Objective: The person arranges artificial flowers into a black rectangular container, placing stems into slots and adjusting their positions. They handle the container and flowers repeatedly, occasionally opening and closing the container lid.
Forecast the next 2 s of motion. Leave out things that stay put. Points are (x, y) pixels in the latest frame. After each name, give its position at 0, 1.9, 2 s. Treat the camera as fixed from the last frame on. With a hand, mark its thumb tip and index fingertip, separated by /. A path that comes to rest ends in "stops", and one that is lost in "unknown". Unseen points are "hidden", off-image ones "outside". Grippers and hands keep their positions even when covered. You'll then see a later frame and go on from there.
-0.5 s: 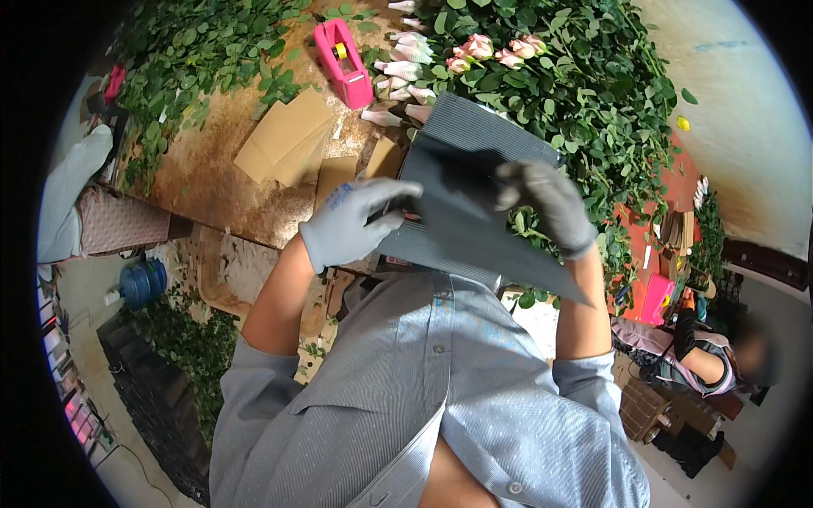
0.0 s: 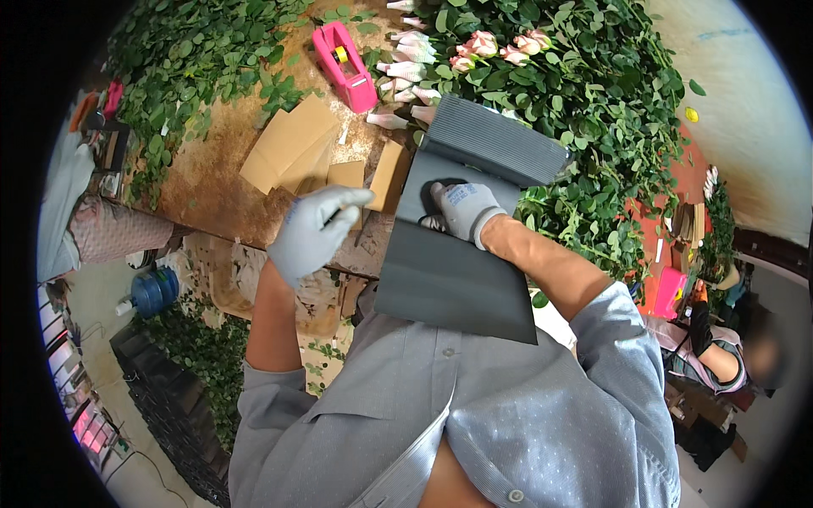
small brown cardboard piece: (389, 177) (454, 185) (452, 185)
left hand: (356, 213)/(370, 201) (414, 238)/(423, 228) (414, 238)/(423, 227)
right hand: (426, 218)/(441, 197) (439, 196)/(439, 179) (439, 195)/(438, 178)

